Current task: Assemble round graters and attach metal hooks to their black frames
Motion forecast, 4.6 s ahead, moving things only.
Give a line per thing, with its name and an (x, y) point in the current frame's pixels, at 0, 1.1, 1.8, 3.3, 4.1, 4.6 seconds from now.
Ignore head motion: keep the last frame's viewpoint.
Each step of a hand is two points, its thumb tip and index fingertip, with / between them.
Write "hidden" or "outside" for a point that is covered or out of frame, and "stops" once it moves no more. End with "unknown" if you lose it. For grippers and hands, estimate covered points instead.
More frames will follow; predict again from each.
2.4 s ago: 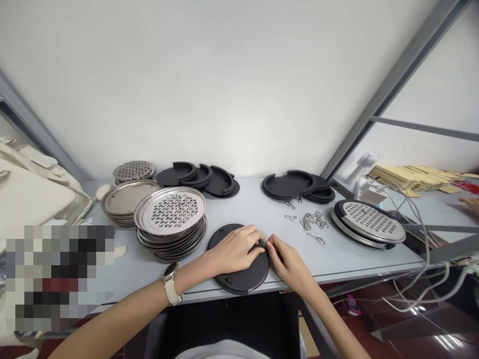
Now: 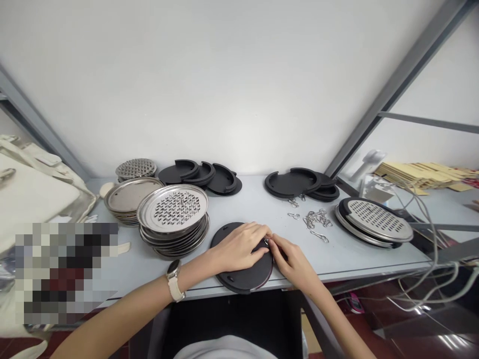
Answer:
right hand: (271, 243)/(269, 251) (270, 247)/(280, 259) (274, 244)/(282, 256) (272, 247)/(278, 259) (276, 242)/(283, 255) (270, 243)/(272, 252)

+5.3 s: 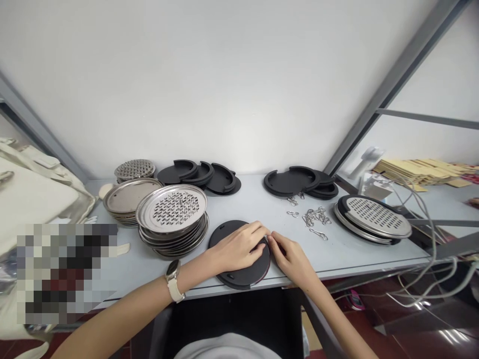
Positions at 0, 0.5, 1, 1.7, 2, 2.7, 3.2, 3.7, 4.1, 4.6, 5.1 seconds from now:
left hand: (263, 244)/(270, 242) (265, 245)/(273, 240) (265, 247)/(273, 240) (266, 247)/(272, 242) (265, 247)/(273, 243) (264, 247)/(271, 245) (264, 247)/(269, 241) (260, 240)/(263, 236) (257, 245)/(255, 238) stops

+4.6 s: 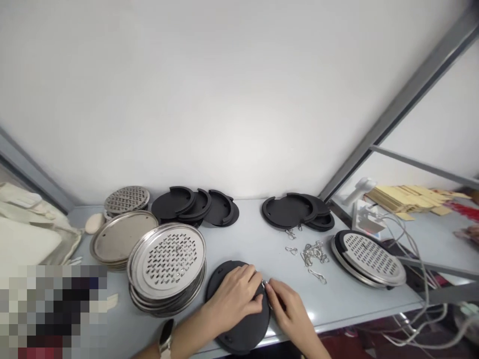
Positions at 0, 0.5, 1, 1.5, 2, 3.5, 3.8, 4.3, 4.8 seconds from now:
round grater with black frame: (237, 305) (239, 305) (240, 298) (233, 274) stops
small metal hook: (264, 283) (265, 283) (267, 279) (250, 245) stops
left hand: (258, 293)/(258, 290) (259, 294)/(256, 291) (261, 286)/(258, 288) (243, 259)/(250, 254) (276, 299)/(259, 264) (274, 290)/(259, 260) stops
right hand: (267, 286)/(271, 302) (268, 287)/(270, 300) (268, 280)/(270, 294) (250, 245)/(258, 256) (252, 246)/(262, 256) (251, 245)/(261, 253) stops

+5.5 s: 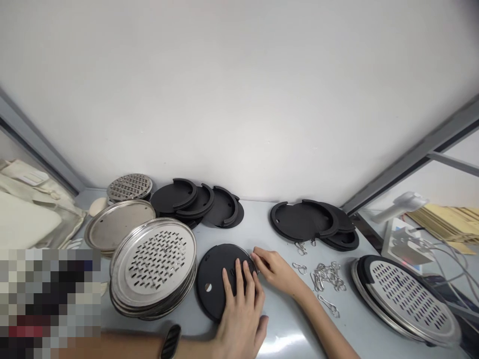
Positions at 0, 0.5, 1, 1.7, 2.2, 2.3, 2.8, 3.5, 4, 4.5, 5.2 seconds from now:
left hand: (270, 313)/(258, 275) (270, 312)/(258, 275) (270, 312)/(258, 275) (270, 313)/(258, 275) (269, 313)/(257, 276) (269, 312)/(257, 276) (262, 310)/(254, 287) (266, 314)/(257, 291) (266, 314)/(257, 291) (264, 312)/(258, 287) (266, 308)/(261, 283)
right hand: (253, 254)/(259, 267) (250, 255)/(257, 266) (250, 255)/(258, 267) (252, 258)/(261, 268) (250, 257)/(259, 269) (249, 257)/(259, 269) (243, 267)/(255, 270) (251, 256)/(258, 266) (254, 260)/(260, 269) (254, 260)/(259, 269) (252, 255)/(256, 263)

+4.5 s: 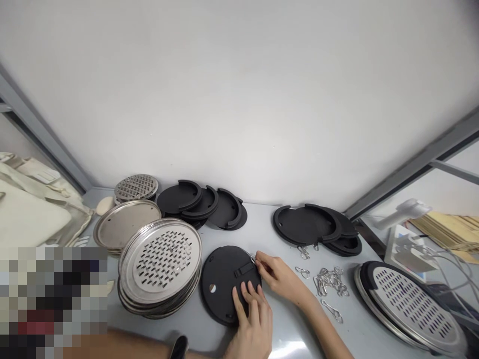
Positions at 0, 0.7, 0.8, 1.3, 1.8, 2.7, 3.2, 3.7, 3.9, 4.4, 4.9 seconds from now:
left hand: (268, 316)/(262, 290) (270, 311)/(265, 286) (270, 311)/(264, 286) (270, 306)/(264, 286) (266, 300)/(263, 285) stops

